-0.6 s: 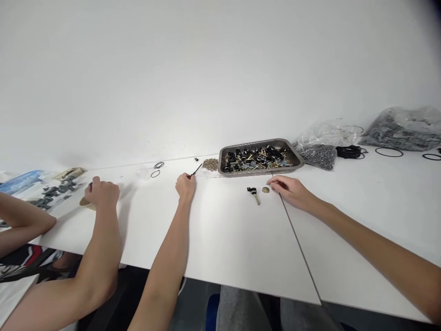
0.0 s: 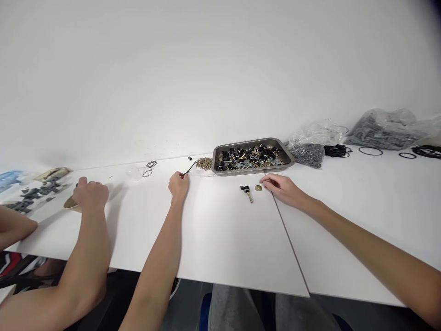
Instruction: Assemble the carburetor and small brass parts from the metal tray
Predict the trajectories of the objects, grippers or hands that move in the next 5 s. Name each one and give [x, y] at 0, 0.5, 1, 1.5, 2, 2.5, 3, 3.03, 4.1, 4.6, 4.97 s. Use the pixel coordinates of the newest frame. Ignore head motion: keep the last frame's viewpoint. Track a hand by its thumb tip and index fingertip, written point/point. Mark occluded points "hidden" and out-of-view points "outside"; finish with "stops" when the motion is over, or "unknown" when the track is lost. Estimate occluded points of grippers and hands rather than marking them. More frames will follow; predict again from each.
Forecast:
red-handled screwdriver: [183, 175] [184, 174] [184, 175] [183, 173] [203, 163] [236, 183] [235, 182] [234, 182] [238, 184] [239, 186] [240, 186]
tiny brass screw: hidden hidden hidden [194, 158] [226, 144] [277, 172] [274, 172] [273, 172] [271, 176] stops
left hand: [186, 174]/[185, 176] [185, 173]/[184, 176] [185, 174]/[184, 176] [185, 172]/[184, 174] [209, 165]/[206, 165] [244, 185]/[242, 182] [241, 185]/[238, 182] [240, 185]/[237, 182] [241, 186]/[240, 184] [242, 188]/[241, 186] [242, 189]/[241, 187]
right hand: [264, 182]/[261, 185] [264, 182]/[262, 185] [265, 182]/[261, 185] [265, 182]/[262, 185] [268, 177]/[266, 177] [270, 175]/[274, 166] [271, 174]/[274, 170] [270, 174]/[274, 170] [272, 176]/[273, 172] stops

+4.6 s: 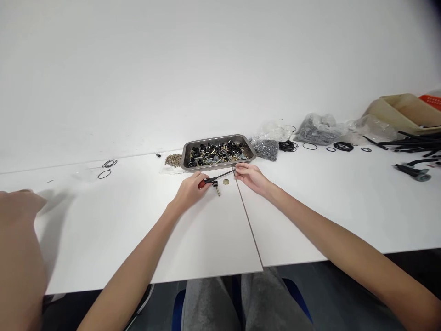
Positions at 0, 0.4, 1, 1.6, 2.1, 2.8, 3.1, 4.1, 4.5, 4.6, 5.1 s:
red-handled screwdriver: [211, 180] [212, 181] [212, 182] [213, 182] [214, 181] [216, 181] [216, 180] [196, 171] stops
tiny brass screw: [235, 170] [234, 171] [234, 172] [235, 173] [236, 169] [237, 169] [237, 168] [227, 178] [225, 183] [224, 183] hidden
left hand: [210, 182]/[209, 180] [210, 184]/[209, 182] [211, 184]/[209, 184] [212, 183]/[210, 183] [213, 183]/[212, 182] [216, 183]/[214, 185] [216, 182]/[213, 185] [193, 175]/[193, 172] stops
right hand: [235, 171]/[236, 166] [235, 171]/[236, 167] [235, 172]/[235, 169] [235, 171]/[235, 168] [236, 169]/[238, 165] [237, 168]/[239, 165] [237, 168]/[239, 164] [229, 176]/[227, 180] [223, 184]/[227, 194] [224, 183]/[227, 192] [226, 177]/[226, 178]

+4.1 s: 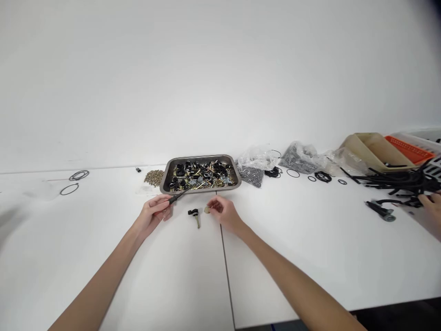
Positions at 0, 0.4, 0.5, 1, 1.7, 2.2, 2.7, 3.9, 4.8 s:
red-handled screwdriver: [174, 199] [174, 200] [174, 200] [173, 198] [161, 185] [199, 144] [204, 157] [203, 154] [203, 153]
left hand: [170, 203]/[171, 199] [170, 203]/[172, 199] [170, 203]/[172, 198] [169, 201]/[172, 197] [157, 186]/[160, 181] [203, 140]/[200, 141] [209, 153]/[205, 155] stops
right hand: [209, 208]/[208, 211] [202, 216]/[206, 227] [203, 215]/[205, 225] [206, 208]/[207, 206] [205, 211]/[205, 213] [167, 273]/[186, 259] [218, 174]/[219, 177] [224, 179]/[221, 181] [223, 178]/[220, 181]

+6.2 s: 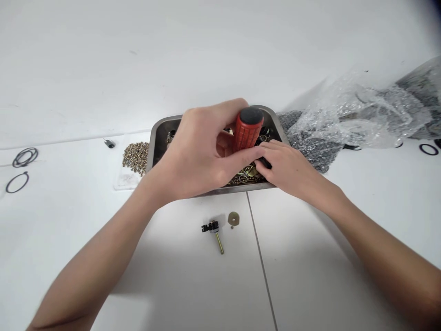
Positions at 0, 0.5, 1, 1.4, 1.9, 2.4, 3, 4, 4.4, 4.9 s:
red-handled screwdriver: [245, 140] [244, 140] [219, 131] [217, 126] [212, 121] [214, 124] [217, 128] [212, 122] [213, 119] [217, 120]
left hand: [261, 151]/[248, 145] [257, 150]/[245, 141] [234, 141]/[221, 138] [234, 139]/[220, 135] [230, 135]/[217, 130] [232, 137]/[217, 132] [231, 138]/[219, 136] [225, 135]/[218, 134] [236, 135]/[216, 130] [232, 135]/[223, 129]

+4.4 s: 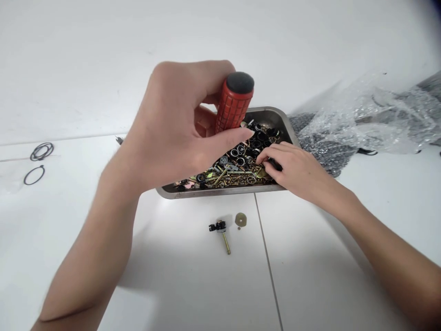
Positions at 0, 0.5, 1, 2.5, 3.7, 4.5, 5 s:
red-handled screwdriver: [229, 117] [232, 118] [243, 115] [258, 144] [250, 133] [183, 117] [218, 110]
left hand: [252, 133]/[232, 127] [246, 134]/[238, 127] [259, 134]/[254, 129] [270, 154]/[264, 150] [267, 148]/[255, 139] [202, 135]/[184, 134] [225, 123]/[218, 129]

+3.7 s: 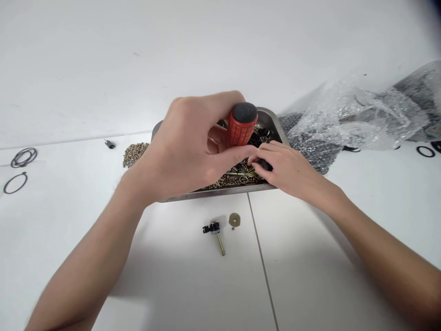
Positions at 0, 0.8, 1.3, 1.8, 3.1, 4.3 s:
red-handled screwdriver: [238, 135] [168, 121] [203, 114] [188, 149] hidden [147, 255]
left hand: [255, 149]/[243, 140] [189, 139]/[170, 138] [211, 126]/[204, 132] [198, 171]/[179, 160] unknown
right hand: [257, 163]/[252, 166] [253, 162]/[251, 165] [255, 162]/[252, 165] [254, 162]/[252, 166] [255, 161]/[252, 165] [308, 240]/[293, 228]

